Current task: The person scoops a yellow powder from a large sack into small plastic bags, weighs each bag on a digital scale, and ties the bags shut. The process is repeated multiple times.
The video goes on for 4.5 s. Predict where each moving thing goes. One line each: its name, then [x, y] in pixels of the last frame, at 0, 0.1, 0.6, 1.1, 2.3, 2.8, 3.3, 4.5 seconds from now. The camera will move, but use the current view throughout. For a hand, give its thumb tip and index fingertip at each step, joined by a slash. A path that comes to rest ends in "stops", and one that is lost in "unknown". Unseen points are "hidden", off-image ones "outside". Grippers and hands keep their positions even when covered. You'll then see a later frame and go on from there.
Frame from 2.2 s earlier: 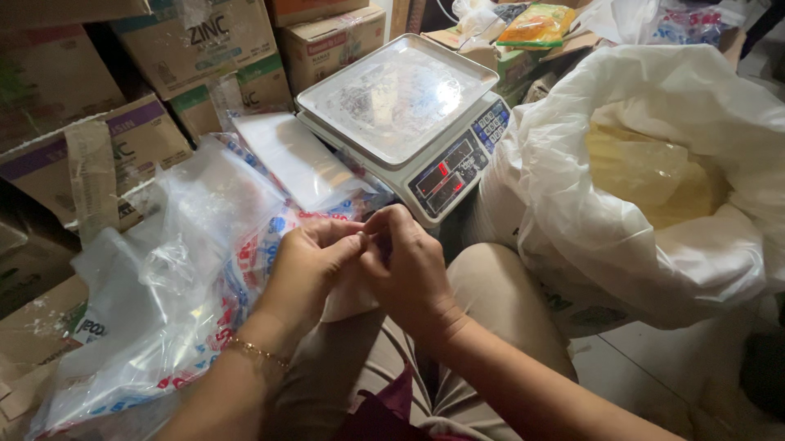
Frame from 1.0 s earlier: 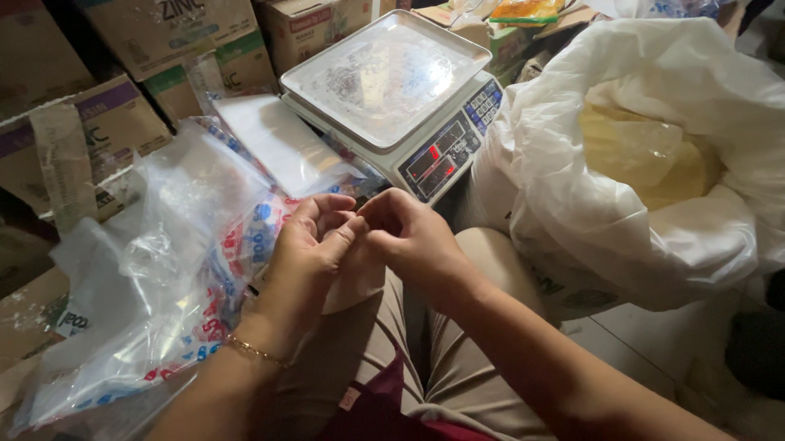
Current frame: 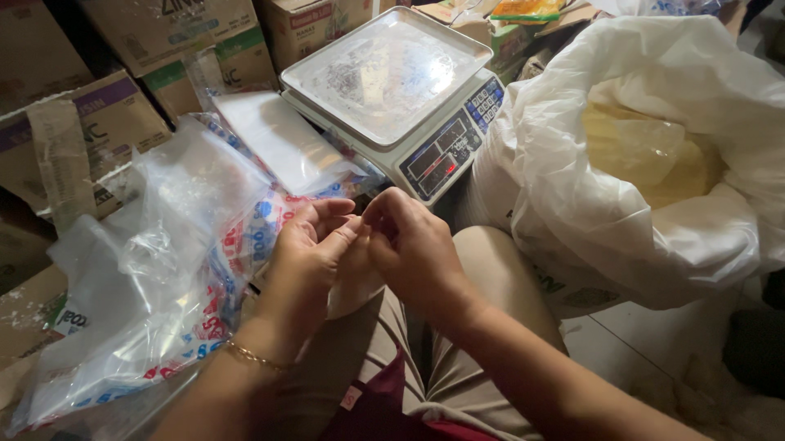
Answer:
small knotted plastic bag of yellow powder: [353, 277] [353, 279] [363, 280] [372, 273] [369, 276] [357, 263] [359, 252] [364, 238]
left hand: [355, 221]/[352, 204] [354, 221]/[348, 203] [356, 226]/[374, 227] [369, 238]/[381, 239] [375, 244]/[363, 235] [360, 230]/[356, 225] [364, 229]/[355, 212] [387, 274]/[354, 229]
right hand: [366, 232]/[372, 219] [366, 233]/[375, 222] [367, 225]/[379, 216] [375, 216]/[385, 219] [384, 216]/[385, 228] [372, 208]/[366, 222] [367, 199]/[364, 212] [377, 227]/[367, 217]

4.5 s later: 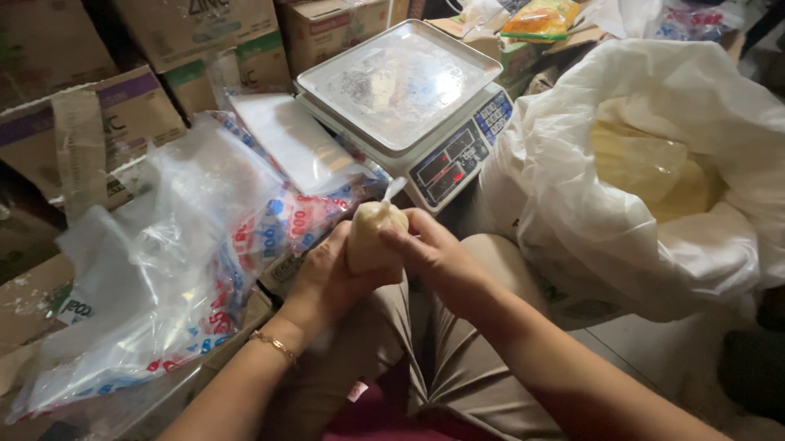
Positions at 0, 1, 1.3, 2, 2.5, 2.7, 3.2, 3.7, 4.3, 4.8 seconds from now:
small knotted plastic bag of yellow powder: [375, 239] [658, 277] [746, 338] outside hidden hidden hidden hidden hidden hidden
left hand: [397, 275]/[365, 230] [587, 323]/[574, 319] [637, 359]/[630, 350] [666, 400]/[660, 384] [598, 373]/[608, 366] [485, 322]/[498, 289] [402, 268]/[345, 231] [375, 202]/[375, 195] [341, 181]/[340, 178] [347, 186]/[330, 178]
right hand: [390, 228]/[379, 218] [684, 284]/[632, 287] [778, 362]/[736, 351] outside [695, 345]/[696, 325] [625, 297]/[623, 280] [494, 271]/[481, 259] [491, 268]/[482, 257] [469, 263]/[459, 255] [463, 249]/[452, 243]

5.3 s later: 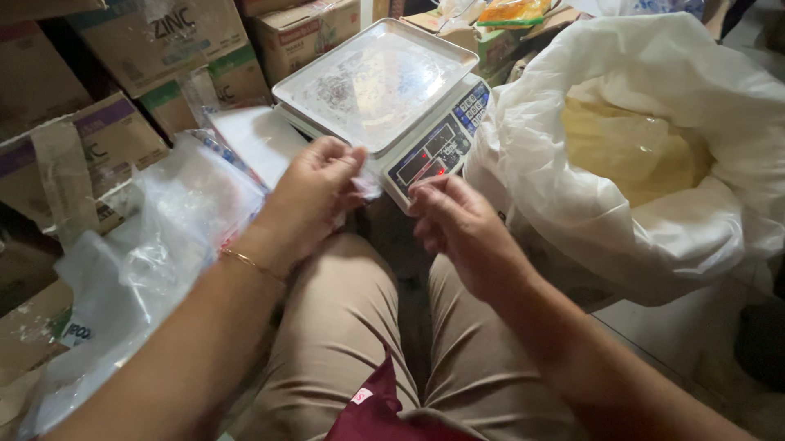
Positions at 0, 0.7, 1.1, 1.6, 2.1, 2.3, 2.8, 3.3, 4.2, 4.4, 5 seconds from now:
small clear plastic bag: [353, 181] [433, 173] [449, 186] [461, 200] [557, 215] [521, 213] [513, 205] [513, 148] [598, 137] [598, 123] [601, 144]
clear plastic scoop: [633, 143] [633, 143] [633, 143] [617, 142] [610, 126] [666, 124] [631, 151] [616, 150] [750, 88] outside outside
left hand: [360, 154]/[358, 161] [414, 151]/[388, 169] [436, 144]/[457, 151] [460, 158]/[467, 158] [585, 171]/[590, 174] [536, 175]/[533, 183] [525, 161]/[520, 168] [515, 88]/[533, 78] [594, 69]/[601, 62] [594, 69]/[591, 69] [599, 100]/[593, 97]
right hand: [425, 193]/[414, 195] [466, 164]/[463, 132] [502, 150]/[482, 134] [607, 168]/[654, 109] [606, 145]/[655, 105] [665, 146]/[707, 96] [639, 181]/[673, 137] [596, 161]/[617, 136] [750, 133]/[751, 106] outside outside

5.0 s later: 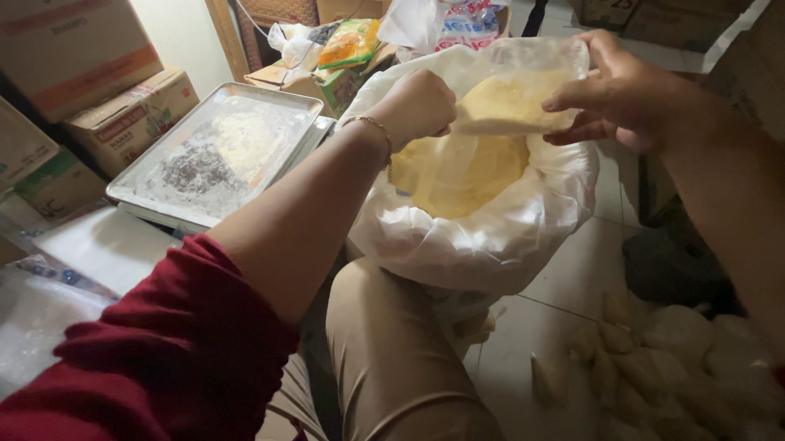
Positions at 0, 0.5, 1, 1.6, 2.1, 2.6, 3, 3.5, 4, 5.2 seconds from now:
small clear plastic bag: [446, 162] [444, 162] [435, 157] [432, 163] [429, 155] [450, 116] [470, 104] [418, 80] [272, 109] [207, 163]
clear plastic scoop: [518, 88] [500, 80] [519, 78] [473, 170] stops
left hand: [431, 125]/[425, 124] [443, 115]/[442, 120] [431, 115]/[434, 101] [433, 112]/[432, 98] [430, 77]/[433, 58] [463, 165]/[465, 143] [456, 169]/[455, 135] [449, 123]/[399, 83] [313, 146]/[253, 116] [216, 193]/[178, 158]
right hand: [548, 105]/[563, 47] [530, 91]/[537, 29] [551, 94]/[574, 40] [453, 137]/[448, 130] [436, 114]/[439, 127] [477, 21]/[470, 42] outside/[493, 9] outside/[438, 4] [276, 32]/[279, 58] [245, 138]/[245, 147]

